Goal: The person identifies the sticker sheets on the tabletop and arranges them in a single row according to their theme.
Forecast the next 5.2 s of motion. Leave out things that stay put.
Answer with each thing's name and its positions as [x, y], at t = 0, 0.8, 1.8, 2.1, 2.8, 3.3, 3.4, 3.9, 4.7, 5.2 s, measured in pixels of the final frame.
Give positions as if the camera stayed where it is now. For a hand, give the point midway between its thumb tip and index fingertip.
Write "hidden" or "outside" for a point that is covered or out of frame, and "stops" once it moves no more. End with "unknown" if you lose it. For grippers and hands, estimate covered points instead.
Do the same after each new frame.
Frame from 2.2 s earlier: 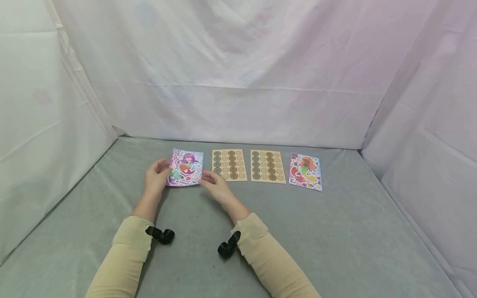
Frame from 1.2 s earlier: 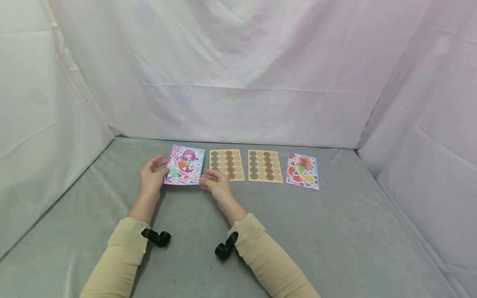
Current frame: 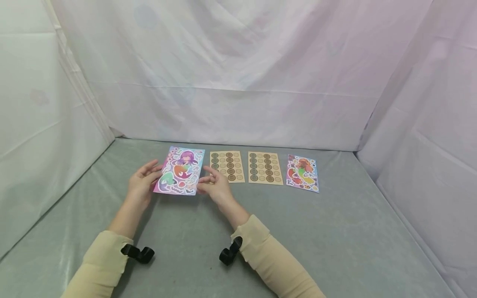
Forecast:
purple-haired mermaid sticker sheet: [180, 171] [176, 176] [171, 186] [171, 189] [167, 196] [164, 201] [164, 203] [164, 206] [165, 212] [164, 214]
left hand: [159, 166] [155, 172] [151, 180] [150, 182] [146, 189] [145, 195] [144, 196] [144, 199] [143, 203] [143, 205]
right hand: [199, 177] [195, 183] [192, 191] [191, 192] [188, 200] [186, 205] [185, 206] [184, 209] [184, 212] [183, 214]

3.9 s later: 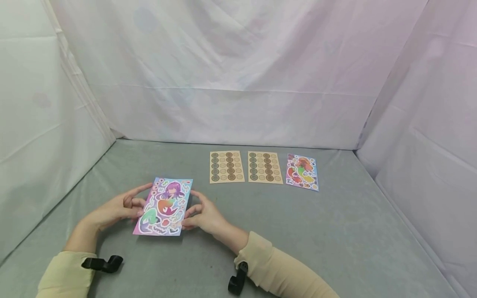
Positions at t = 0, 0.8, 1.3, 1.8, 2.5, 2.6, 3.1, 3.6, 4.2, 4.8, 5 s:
purple-haired mermaid sticker sheet: [165, 206] [165, 211] [165, 213] stops
left hand: [145, 199] [144, 203] [144, 205] [145, 206] [146, 207] [147, 208] [147, 207] [148, 205] [148, 199] [154, 188] [159, 184]
right hand: [184, 208] [185, 212] [183, 213] [182, 214] [182, 214] [182, 214] [181, 213] [181, 213] [185, 210] [192, 204] [198, 200]

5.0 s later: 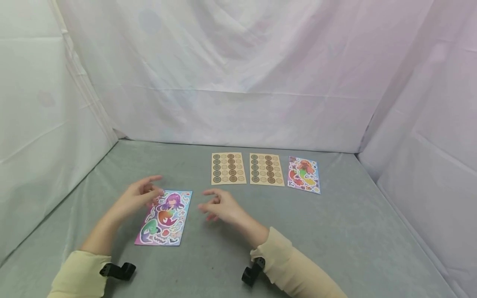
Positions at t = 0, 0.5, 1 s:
left hand: [161, 185] [170, 180] [183, 175]
right hand: [200, 201] [215, 194] [231, 187]

